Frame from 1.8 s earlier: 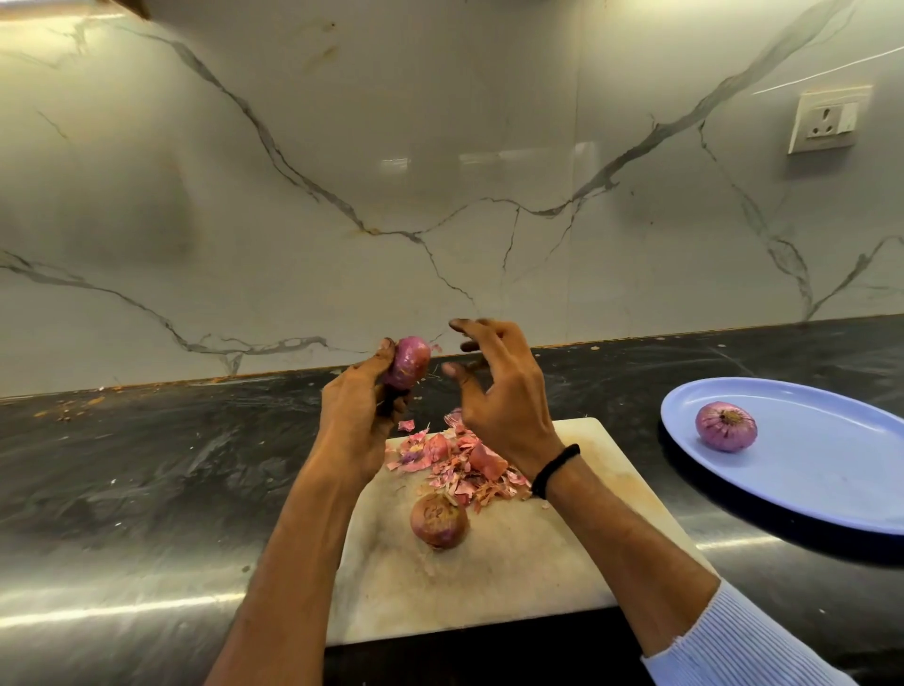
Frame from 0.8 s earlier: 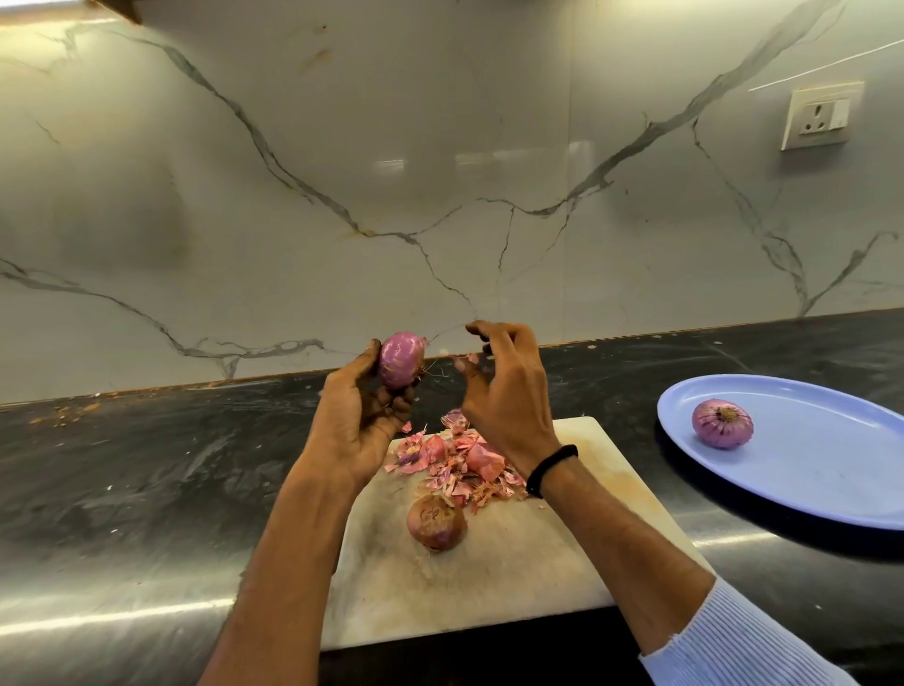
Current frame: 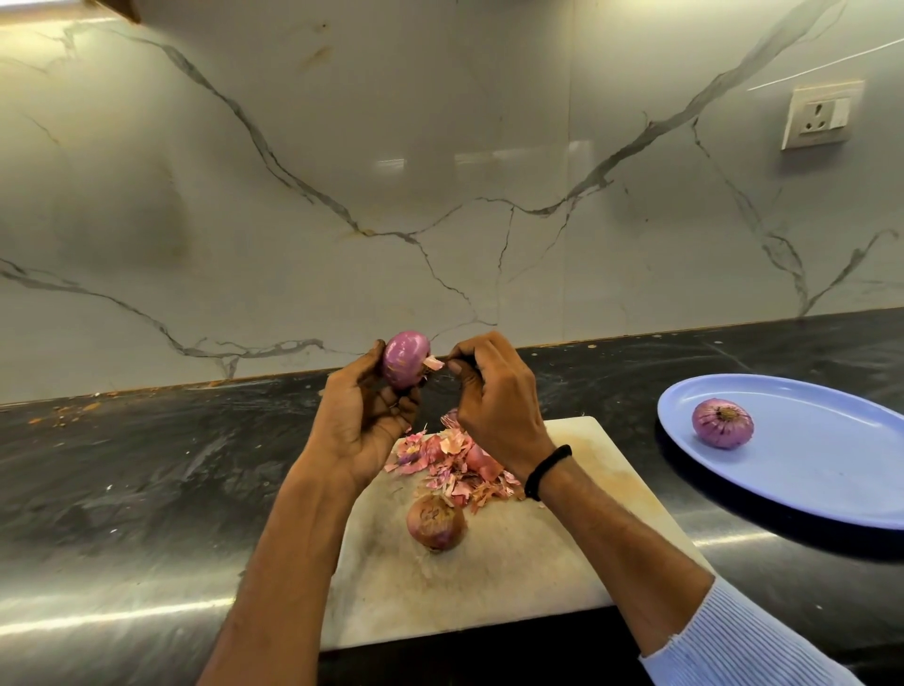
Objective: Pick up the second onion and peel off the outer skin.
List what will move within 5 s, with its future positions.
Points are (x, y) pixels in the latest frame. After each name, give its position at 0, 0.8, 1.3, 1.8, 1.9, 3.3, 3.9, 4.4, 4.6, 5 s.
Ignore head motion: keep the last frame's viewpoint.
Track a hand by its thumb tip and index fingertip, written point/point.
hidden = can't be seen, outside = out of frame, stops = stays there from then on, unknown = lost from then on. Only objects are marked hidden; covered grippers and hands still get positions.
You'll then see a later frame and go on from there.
peeled purple onion: (405, 359) (418, 362) (420, 368) (418, 369) (423, 370) (425, 370) (419, 359) (428, 361) (432, 371) (441, 376)
left hand: (385, 348)/(409, 359) (397, 351)/(420, 357) (409, 344)/(431, 360) (407, 343)/(430, 360) (410, 346)/(434, 362) (451, 400)/(418, 333) (440, 392)/(410, 329) (442, 381)/(424, 336) (447, 394)/(432, 346) (451, 399)/(445, 350)
right hand: (462, 363)/(459, 361) (455, 363)/(448, 359) (450, 366)/(445, 359) (454, 366)/(444, 362) (460, 367)/(446, 361) (452, 361)/(447, 352) (456, 364)/(448, 348) (460, 355)/(454, 347) (467, 361)/(465, 369) (480, 374)/(477, 373)

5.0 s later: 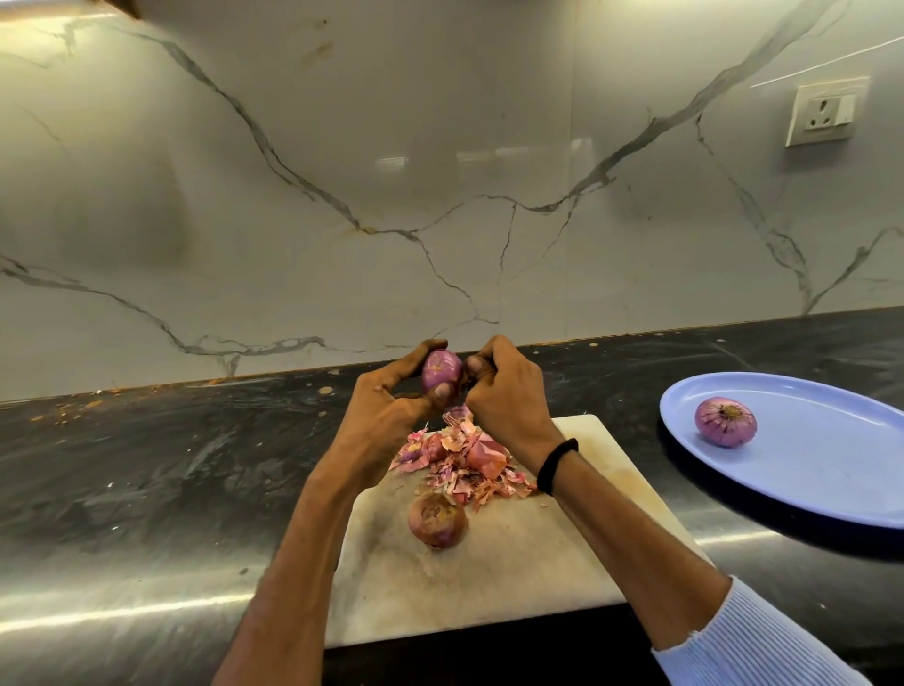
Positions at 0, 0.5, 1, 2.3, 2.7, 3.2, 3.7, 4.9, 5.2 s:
peeled purple onion: (442, 373) (421, 352) (424, 357) (438, 361) (438, 377) (424, 369) (427, 374) (401, 370) (417, 371)
left hand: (452, 396)/(446, 347) (432, 391)/(410, 321) (431, 374)/(425, 324) (448, 388)/(441, 332) (428, 358)/(446, 355) (405, 332)/(438, 362) (423, 346)/(441, 351) (376, 336)/(401, 365) (403, 341)/(424, 348)
right hand: (482, 372)/(479, 370) (459, 353)/(450, 350) (454, 360)/(454, 349) (466, 365)/(458, 360) (459, 361)/(460, 360) (457, 354)/(455, 330) (449, 361)/(448, 350) (493, 374)/(473, 340) (440, 360)/(435, 343)

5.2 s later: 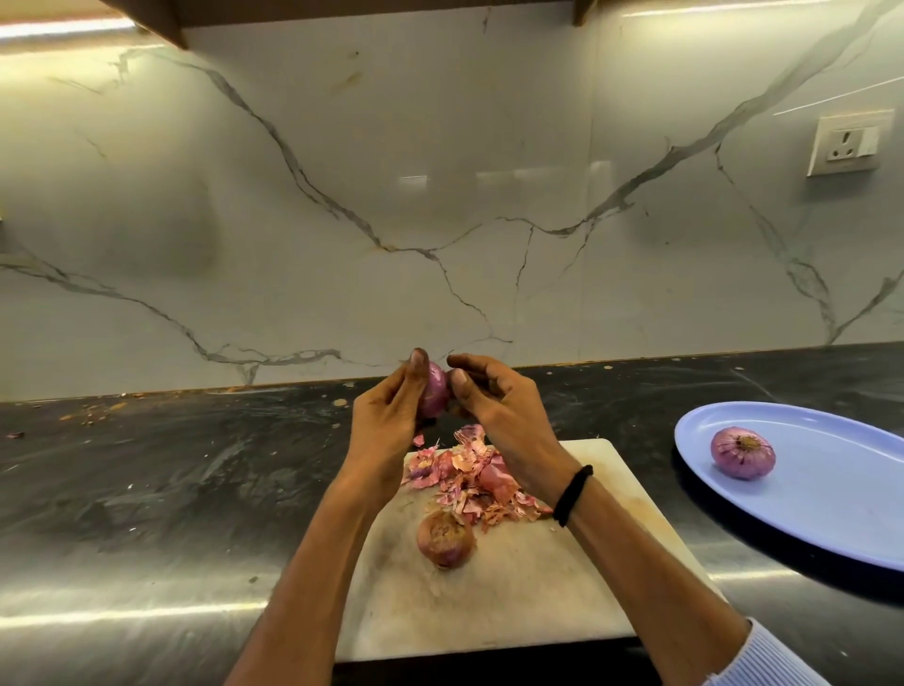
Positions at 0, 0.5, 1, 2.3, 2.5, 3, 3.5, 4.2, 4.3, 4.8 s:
peeled purple onion: (431, 389) (455, 381) (466, 388) (446, 397) (454, 391) (460, 400) (451, 406) (461, 393) stops
left hand: (418, 359)/(438, 366) (366, 357)/(431, 367) (459, 391)/(450, 369) (439, 381)/(444, 387) (436, 378)/(441, 368) (448, 390)/(444, 377) (454, 397)/(448, 388) (452, 389)/(445, 373) (452, 389)/(444, 375) (446, 388)/(438, 372)
right hand: (454, 379)/(449, 361) (484, 373)/(461, 377) (487, 365)/(465, 375) (469, 381)/(461, 374) (475, 376)/(468, 373) (466, 385)/(471, 381) (463, 393)/(466, 388) (468, 378)/(474, 375) stops

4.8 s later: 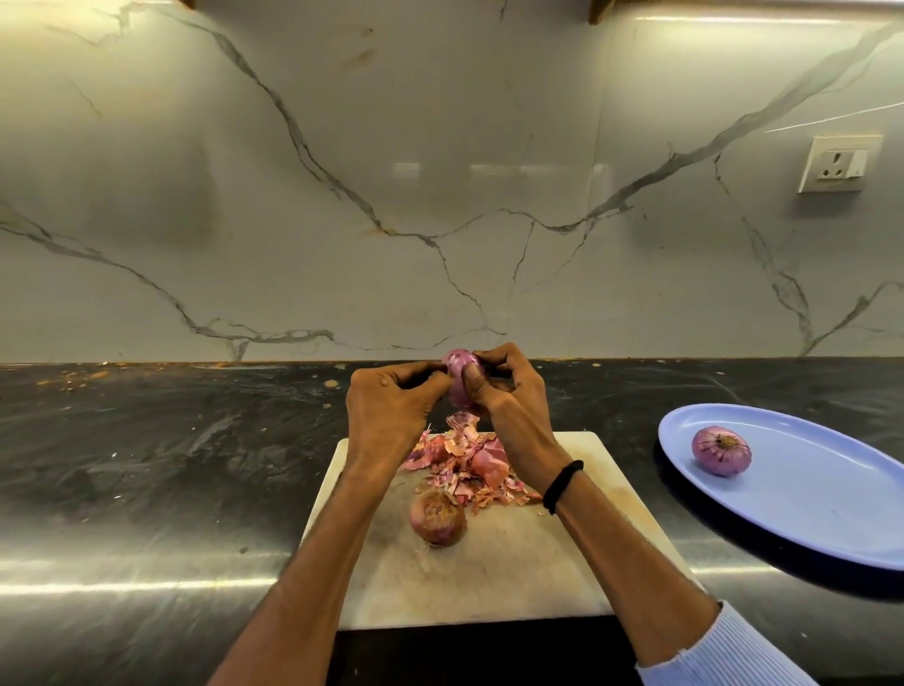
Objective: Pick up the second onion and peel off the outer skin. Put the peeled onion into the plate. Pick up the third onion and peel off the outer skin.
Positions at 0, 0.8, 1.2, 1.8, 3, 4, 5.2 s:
peeled purple onion: (463, 378) (471, 377) (533, 394) (798, 486) (789, 487) stops
brown-skinned onion: (438, 516) (438, 516) (438, 516) (438, 516) (450, 470) (460, 375) (423, 379)
left hand: (447, 372)/(439, 356) (432, 364)/(439, 381) (438, 372)/(446, 388) (439, 389)/(446, 398) (384, 365)/(413, 381) (449, 345)/(470, 385) (395, 351)/(441, 378)
right hand: (465, 365)/(472, 363) (479, 363)/(482, 363) (544, 382)/(539, 383) (782, 488)/(790, 461) (426, 459)/(441, 456) (479, 367)/(473, 372) (448, 397)/(448, 375)

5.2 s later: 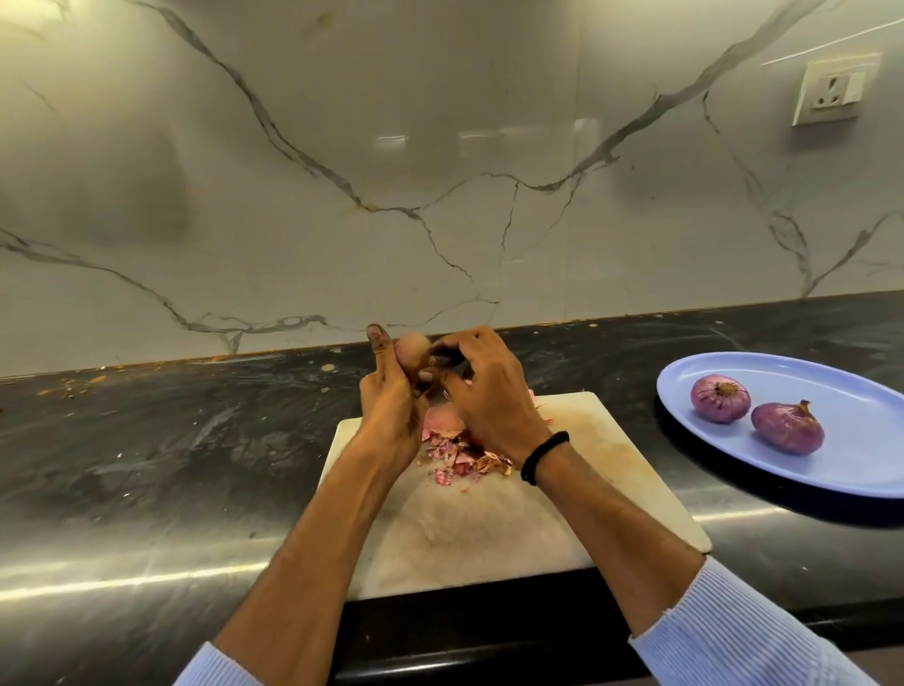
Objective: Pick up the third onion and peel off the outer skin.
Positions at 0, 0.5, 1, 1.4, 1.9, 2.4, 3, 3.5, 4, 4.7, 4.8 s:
brown-skinned onion: (412, 354) (437, 359) (431, 359) (425, 355) (427, 361) (441, 346) (438, 354) (435, 357) (438, 354) (437, 363) (436, 361)
left hand: (381, 327)/(431, 351) (432, 327)/(449, 347) (405, 325)/(441, 350) (394, 322)/(433, 341) (393, 322)/(439, 356) (418, 332)/(437, 322) (403, 335)/(431, 342) (404, 345)/(432, 334) (420, 341)/(426, 319) (413, 347)/(420, 333) (408, 345)/(414, 332)
right hand: (439, 368)/(438, 347) (456, 344)/(459, 365) (481, 331)/(474, 353) (452, 337)/(454, 334) (456, 349)/(453, 343) (445, 348)/(450, 328) (471, 353)/(460, 341) (454, 343)/(445, 338) (445, 352)/(444, 335) (448, 360)/(439, 346) (442, 357)/(435, 345)

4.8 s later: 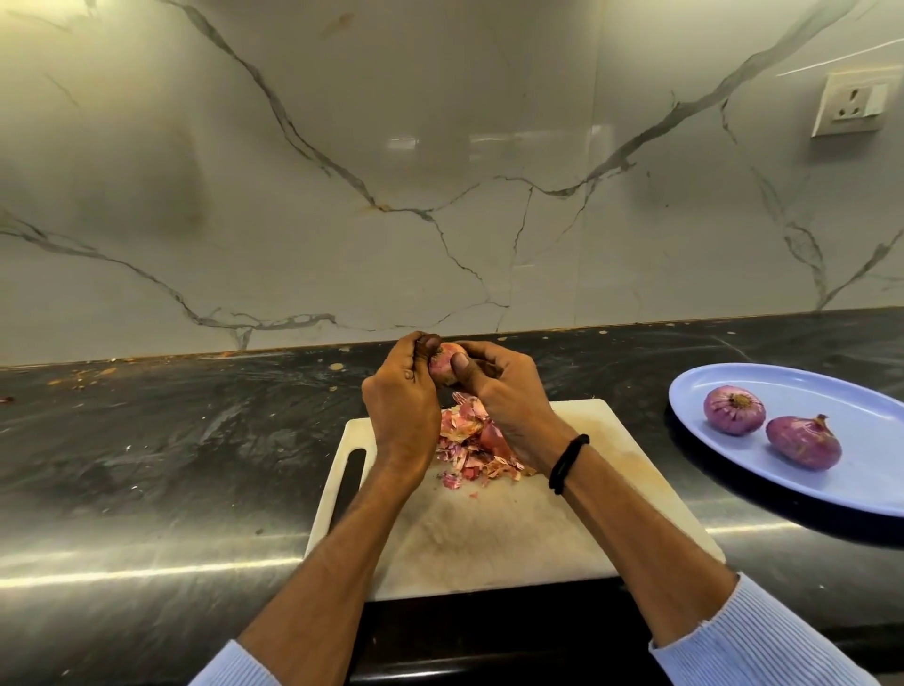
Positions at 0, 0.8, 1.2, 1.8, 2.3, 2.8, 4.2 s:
brown-skinned onion: (448, 364) (467, 362) (459, 370) (467, 352) (471, 340) (473, 350) (455, 350)
left hand: (420, 347)/(426, 333) (449, 346)/(455, 339) (428, 350)/(438, 352) (419, 355)/(432, 336) (452, 337)/(446, 320) (458, 353)/(456, 324) (438, 345)/(451, 328)
right hand: (455, 359)/(447, 347) (478, 335)/(456, 357) (461, 362)/(442, 363) (472, 347)/(462, 336) (466, 354)/(467, 325) (482, 343)/(465, 334) (465, 359)/(469, 331)

